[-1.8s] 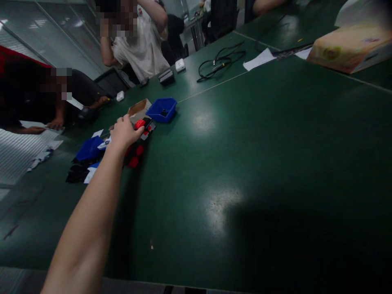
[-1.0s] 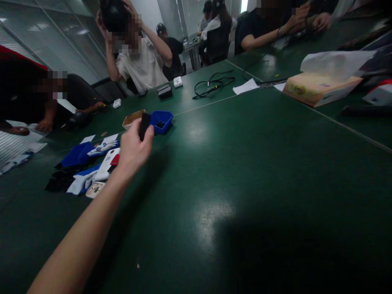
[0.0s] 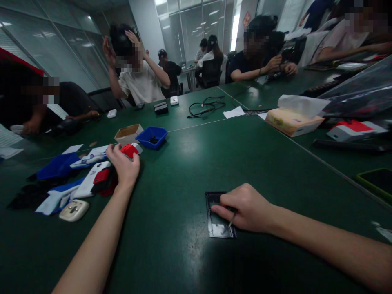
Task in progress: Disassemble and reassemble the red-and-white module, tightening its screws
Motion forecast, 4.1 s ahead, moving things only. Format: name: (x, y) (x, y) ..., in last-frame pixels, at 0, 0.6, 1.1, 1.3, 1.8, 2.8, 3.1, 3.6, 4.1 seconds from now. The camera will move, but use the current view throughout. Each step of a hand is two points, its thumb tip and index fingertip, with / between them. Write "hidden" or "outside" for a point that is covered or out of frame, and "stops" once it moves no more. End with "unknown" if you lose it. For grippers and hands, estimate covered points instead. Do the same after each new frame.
red-and-white module: (130, 151) (127, 151) (190, 191) (207, 206) (208, 209) stops
black rectangular cover frame: (219, 215) (224, 215) (224, 212) (225, 209) (228, 208) (227, 203) stops
screwdriver with clear yellowish handle: (232, 220) (235, 219) (230, 211) (229, 213) (237, 198) (230, 177) (225, 173) (230, 171) (214, 178)
small black bracket: hidden hidden (137, 154) (137, 154) (137, 154) (178, 182) (182, 190) (182, 189) hidden
left hand: (136, 151)/(122, 143) (132, 152)/(123, 153) (193, 199)/(187, 189) (210, 235)/(202, 202) (199, 207)/(189, 174) (176, 210)/(188, 193) (177, 210)/(187, 190) (177, 215)/(191, 204) (205, 249)/(197, 185)
right hand: (214, 207)/(227, 214) (216, 210)/(233, 216) (214, 201)/(228, 208) (216, 199)/(229, 208) (219, 191)/(232, 203) (221, 182)/(230, 190) (223, 178)/(224, 183) (225, 174)/(219, 169) (222, 187)/(217, 189)

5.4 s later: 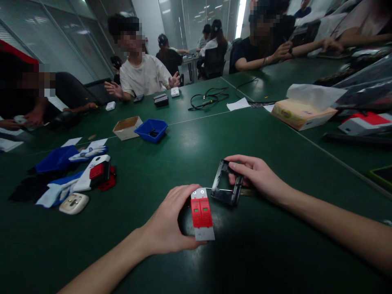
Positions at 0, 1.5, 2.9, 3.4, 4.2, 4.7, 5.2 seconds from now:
red-and-white module: (202, 214) (202, 217) (196, 217) (203, 224) (204, 223) stops
black rectangular cover frame: (227, 183) (228, 184) (223, 176) (220, 179) (227, 201) (201, 228) (201, 226)
left hand: (201, 243)/(200, 186) (199, 241)/(204, 199) (195, 243)/(199, 202) (202, 264)/(206, 200) (203, 264)/(191, 188) (201, 261)/(193, 189) (202, 276)/(202, 194)
right hand: (226, 163)/(220, 164) (226, 163)/(223, 166) (231, 159)/(228, 167) (230, 166)/(221, 168) (225, 207)/(219, 191) (228, 260)/(208, 241) (219, 255)/(202, 238)

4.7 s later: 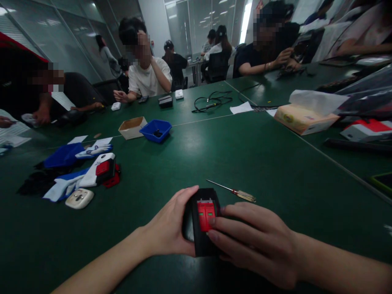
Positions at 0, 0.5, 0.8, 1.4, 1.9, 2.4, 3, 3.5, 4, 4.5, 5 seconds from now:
red-and-white module: (206, 216) (206, 218) (207, 218) (207, 219) (207, 225) (207, 228) (207, 224) (205, 236) (208, 222) (204, 214) (203, 226)
black rectangular cover frame: (206, 222) (205, 222) (205, 222) (207, 225) (207, 227) (207, 226) (207, 223) (204, 225) (209, 219) (207, 213) (205, 223)
left hand: (203, 259)/(197, 188) (203, 273)/(205, 193) (205, 270)/(206, 194) (207, 264)/(210, 201) (204, 261)/(211, 209) (205, 256)/(212, 214) (206, 265)/(208, 207) (205, 254)/(207, 221) (204, 246)/(205, 231) (199, 237)/(195, 214) (196, 258)/(193, 215)
right hand: (230, 255)/(211, 237) (221, 251)/(205, 235) (220, 247)/(206, 236) (220, 255)/(207, 208) (225, 267)/(206, 194) (219, 241)/(206, 191) (220, 236)/(203, 195) (222, 232)/(203, 202) (228, 223)/(210, 197) (224, 220)/(212, 194) (220, 249)/(203, 194)

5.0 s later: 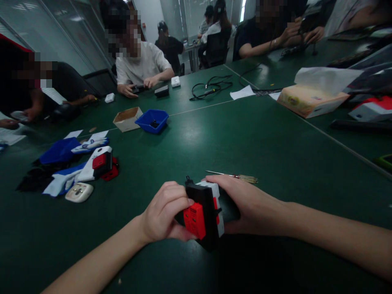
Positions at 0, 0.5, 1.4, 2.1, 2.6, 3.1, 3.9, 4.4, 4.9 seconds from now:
red-and-white module: (203, 214) (208, 206) (210, 210) (210, 218) (210, 217) (214, 218) (213, 217) (209, 210) (189, 187)
black rectangular cover frame: (205, 211) (202, 206) (201, 212) (200, 220) (199, 219) (202, 221) (205, 219) (196, 209) (179, 188)
left hand: (196, 245)/(192, 204) (196, 225)/(195, 198) (199, 218)/(196, 192) (202, 238)/(196, 201) (201, 234)/(197, 201) (201, 229)/(202, 197) (207, 242)/(197, 210) (200, 215)/(202, 188) (197, 212)/(188, 174)
right hand: (220, 234)/(203, 183) (225, 218)/(211, 182) (227, 232)/(208, 185) (230, 244)/(202, 183) (229, 242)/(203, 183) (233, 250)/(211, 176) (227, 246)/(204, 190) (216, 234)/(211, 186) (197, 208)/(180, 198)

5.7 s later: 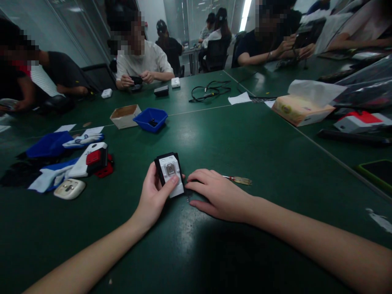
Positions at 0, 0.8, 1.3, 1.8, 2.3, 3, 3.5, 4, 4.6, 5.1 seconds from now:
red-and-white module: (171, 176) (181, 179) (185, 176) (189, 171) (189, 172) (194, 172) (195, 172) (195, 173) (193, 177) (198, 190)
black rectangular cover frame: (168, 172) (177, 176) (182, 173) (187, 169) (186, 170) (186, 167) (187, 168) (186, 169) (188, 172) (211, 193)
small black bracket: (194, 196) (199, 207) (201, 200) (198, 194) (202, 193) (200, 178) (199, 180) (199, 181) (198, 180) (199, 187)
left hand: (177, 176)/(171, 163) (187, 183)/(180, 166) (190, 175)/(185, 165) (195, 168)/(188, 161) (191, 169)/(187, 160) (203, 181)/(190, 161) (204, 183)/(191, 162) (203, 182)/(191, 161) (195, 177)/(193, 162) (194, 182)/(204, 178)
right hand: (192, 204)/(184, 189) (194, 221)/(195, 205) (199, 209)/(197, 208) (200, 212)/(200, 214) (206, 199)/(195, 196) (207, 180)/(207, 177) (208, 179)/(206, 181) (207, 180)/(205, 181) (207, 181)/(204, 179) (211, 190)/(209, 192)

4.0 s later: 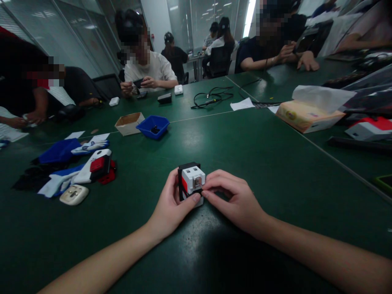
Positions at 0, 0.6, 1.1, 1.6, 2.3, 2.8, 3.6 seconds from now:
red-and-white module: (193, 184) (191, 188) (195, 201) (195, 201) (195, 201) (195, 200) (194, 198)
black rectangular cover frame: (184, 179) (186, 182) (208, 205) (208, 206) (208, 206) (207, 196) (192, 193)
small black bracket: (196, 193) (195, 191) (196, 199) (196, 197) (196, 199) (196, 198) (194, 202)
left hand: (200, 194)/(190, 171) (192, 188)/(192, 171) (191, 193)/(202, 188) (191, 194)/(203, 189) (191, 195)/(203, 188) (194, 195)/(203, 185) (200, 203)/(197, 181)
right hand: (205, 192)/(203, 193) (205, 193)/(201, 190) (208, 203)/(205, 205) (208, 203)/(206, 204) (208, 203)/(205, 205) (207, 205)/(204, 203) (207, 206)/(203, 209)

